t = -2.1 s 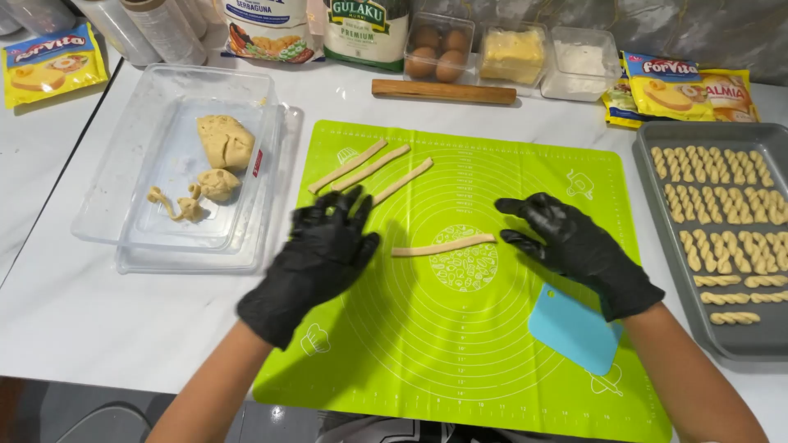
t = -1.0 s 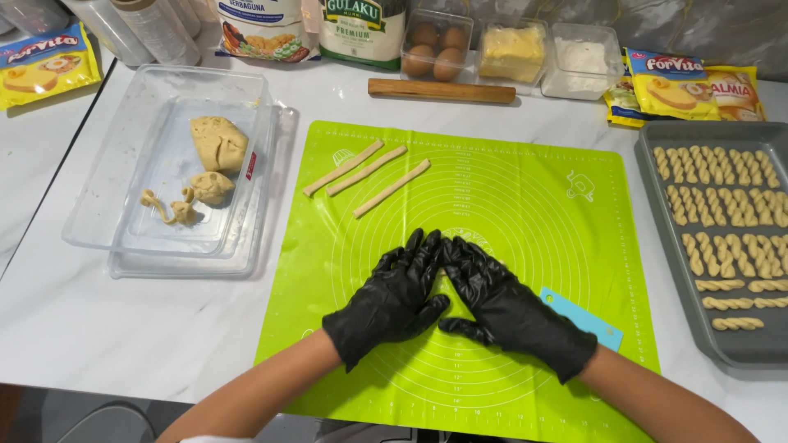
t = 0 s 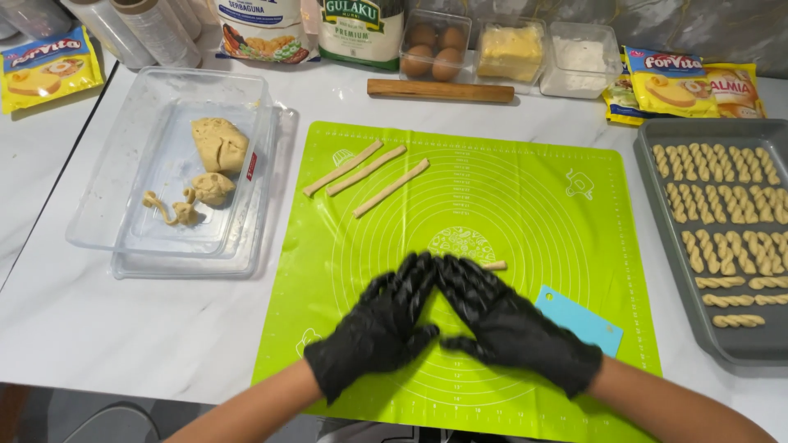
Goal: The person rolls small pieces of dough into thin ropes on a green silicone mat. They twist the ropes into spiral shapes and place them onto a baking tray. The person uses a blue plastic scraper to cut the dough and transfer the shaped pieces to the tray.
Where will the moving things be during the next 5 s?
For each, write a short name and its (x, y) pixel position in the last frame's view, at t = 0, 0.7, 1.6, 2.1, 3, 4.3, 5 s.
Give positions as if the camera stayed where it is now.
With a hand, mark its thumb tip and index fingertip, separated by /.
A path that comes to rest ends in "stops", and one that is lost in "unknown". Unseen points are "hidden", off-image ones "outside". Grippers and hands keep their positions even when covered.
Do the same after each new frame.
dough rope: (488, 266) (454, 263) (460, 267) (446, 272) (457, 256) (468, 199) (477, 201)
left hand: (431, 336)/(435, 272) (435, 315)/(436, 260) (424, 375)/(426, 307) (407, 372)/(404, 309) (452, 354)/(472, 313) (447, 201)/(457, 184) (443, 154)/(457, 127)
right hand: (442, 345)/(438, 283) (470, 330)/(469, 257) (498, 349)/(492, 276) (487, 290)/(478, 232) (476, 242)/(457, 202) (492, 199)/(475, 173) (489, 210)/(470, 181)

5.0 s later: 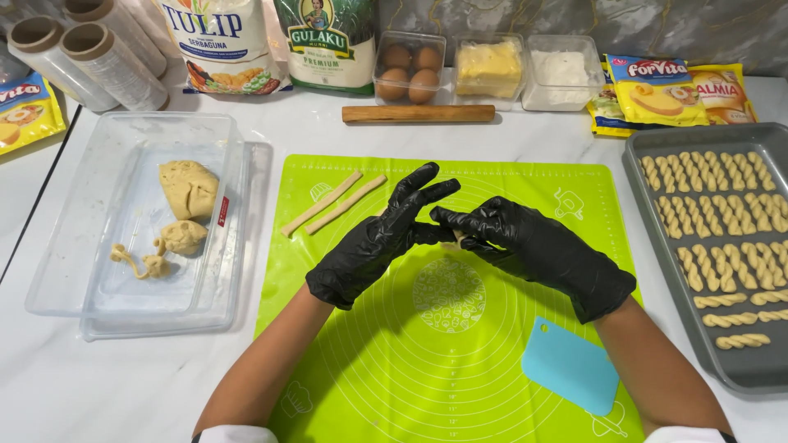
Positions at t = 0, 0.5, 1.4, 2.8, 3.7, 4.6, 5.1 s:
dough rope: (458, 240) (468, 265) (464, 246) (457, 244) stops
blue plastic scraper: (570, 365) (570, 365) (570, 365) (570, 365) (570, 365) (491, 211) (484, 211)
left hand: (417, 197)/(432, 163) (475, 285)/(484, 226) (459, 244)/(484, 229) (411, 256)/(438, 224) (420, 266)/(439, 233) (412, 270)/(435, 231) (413, 268)/(433, 231)
right hand: (472, 247)/(450, 217) (477, 250)/(479, 239) (501, 242)/(491, 227) (476, 242)/(465, 229) (541, 339)/(550, 270) (495, 216)/(499, 190) (495, 255)/(486, 217)

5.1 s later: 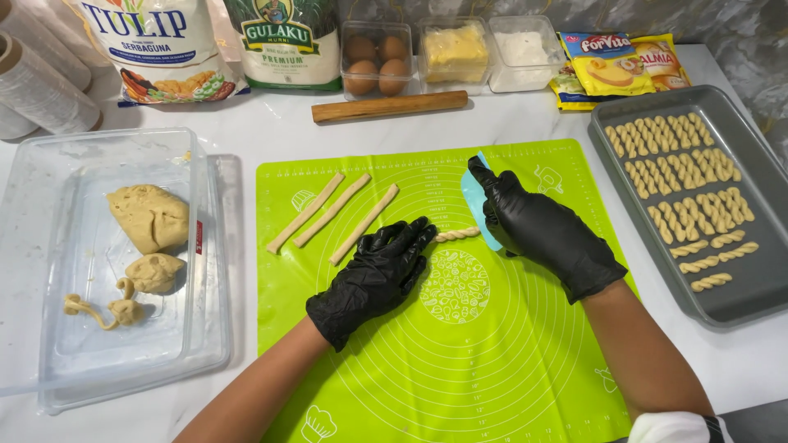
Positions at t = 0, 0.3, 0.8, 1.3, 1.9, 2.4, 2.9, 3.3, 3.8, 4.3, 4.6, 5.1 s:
dough rope: (457, 234) (453, 235) (454, 241) (454, 242) (461, 246) (764, 255) (759, 273) (752, 267) (745, 272) stops
blue plastic scraper: (480, 203) (472, 208) (500, 259) (540, 285) stops
left hand: (416, 270)/(431, 230) (417, 271)/(432, 231) (418, 271)/(432, 231) (421, 269)/(432, 236) (422, 267)/(430, 223) (423, 272)/(431, 230) (422, 271)/(432, 232) (424, 269)/(433, 231) (424, 269)/(434, 230) (424, 271)/(434, 233) (415, 317)/(435, 285) (344, 374)/(359, 331)
right hand: (504, 246)/(486, 209) (509, 254)/(486, 220) (530, 300)/(496, 264) (521, 267)/(506, 236) (486, 245)/(465, 234) outside/(787, 236) outside/(778, 263) (783, 267)/(771, 259) outside/(776, 255) (743, 272)/(731, 256) (566, 228)/(551, 211) (390, 199)/(365, 183)

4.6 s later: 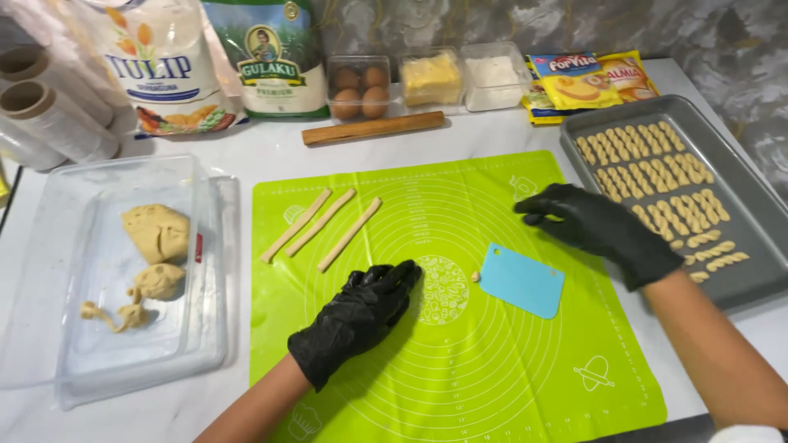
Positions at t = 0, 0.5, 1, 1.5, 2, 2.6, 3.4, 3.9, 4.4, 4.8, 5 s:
dough rope: (351, 234) (347, 237) (395, 242) (394, 243) (401, 240) (398, 238) (406, 258) (414, 247) (409, 255) (415, 271) (403, 273)
left hand: (397, 313)/(416, 284) (329, 366)/(342, 325) (313, 322)/(319, 284) (303, 293)/(302, 255) (380, 261)/(375, 224) (397, 263)/(387, 222) (417, 304)/(402, 250) (410, 293)/(400, 246) (382, 293)/(375, 247) (387, 341)/(379, 289) (366, 313)/(351, 266)
right hand: (535, 225)/(520, 210) (371, 205)/(347, 191) (380, 212)/(361, 187) (437, 230)/(420, 213) (416, 251)/(402, 205) (403, 268)/(393, 214) (410, 302)/(398, 245) (431, 297)/(421, 238) (445, 273)/(429, 234) (467, 289)/(443, 245) (460, 275)/(438, 230)

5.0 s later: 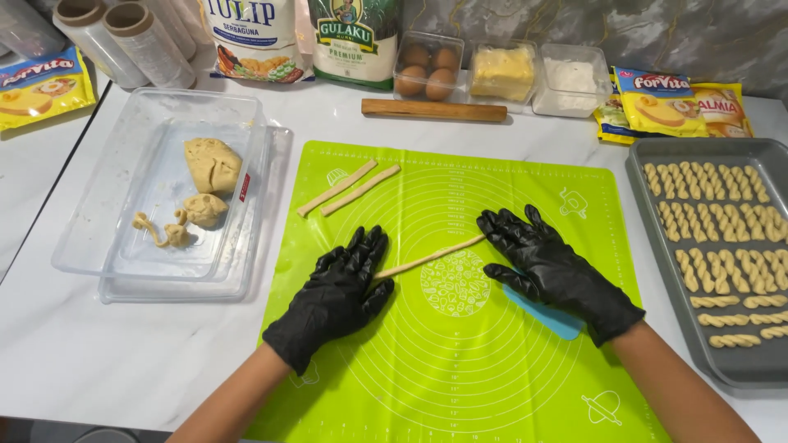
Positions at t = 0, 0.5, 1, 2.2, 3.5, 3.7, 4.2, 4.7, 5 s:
dough rope: (431, 257) (437, 253) (441, 248) (445, 212) (465, 213) (460, 218) (461, 211) (457, 212) (454, 221)
left hand: (387, 286)/(383, 238) (426, 351)/(428, 297) (424, 354)/(424, 299) (448, 256)/(449, 250) (468, 245)/(466, 170) (469, 230)/(473, 194) (450, 224)/(468, 195) (449, 213)/(466, 198) (424, 228)/(439, 197)
right hand: (489, 272)/(477, 222) (460, 231)/(447, 190) (478, 244)/(462, 212) (432, 198)/(425, 177) (455, 211)/(463, 196) (469, 205)/(463, 191) (507, 205)/(493, 185) (499, 205)/(483, 188) (466, 224)/(454, 208)

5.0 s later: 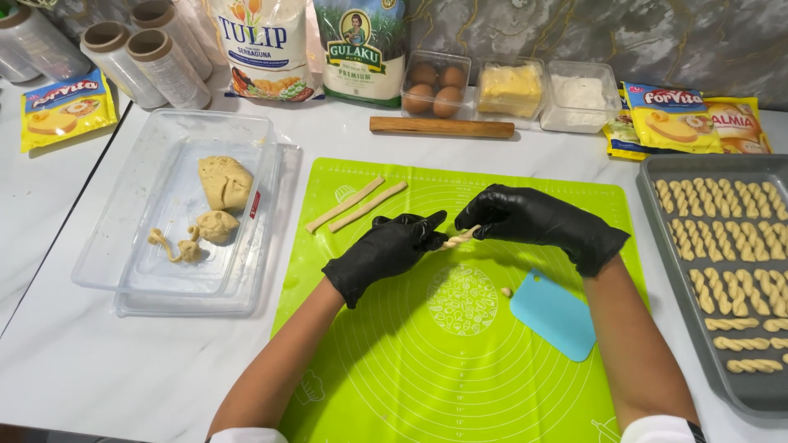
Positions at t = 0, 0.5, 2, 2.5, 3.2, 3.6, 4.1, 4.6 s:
dough rope: (459, 239) (455, 243) (455, 241) (454, 243) (453, 242) (452, 243) (583, 256) outside
blue plastic scraper: (554, 316) (554, 316) (475, 210) (468, 218) (555, 234) stops
left hand: (429, 245)/(445, 214) (424, 246)/(437, 227) (420, 268)/(436, 239) (419, 269)/(436, 239) (419, 269)/(435, 238) stops
right hand: (471, 242)/(459, 226) (466, 231)/(459, 222) (473, 223)/(471, 166) (468, 253)/(458, 191) (476, 248)/(467, 214) (468, 263)/(459, 231) (621, 253)/(597, 237) outside

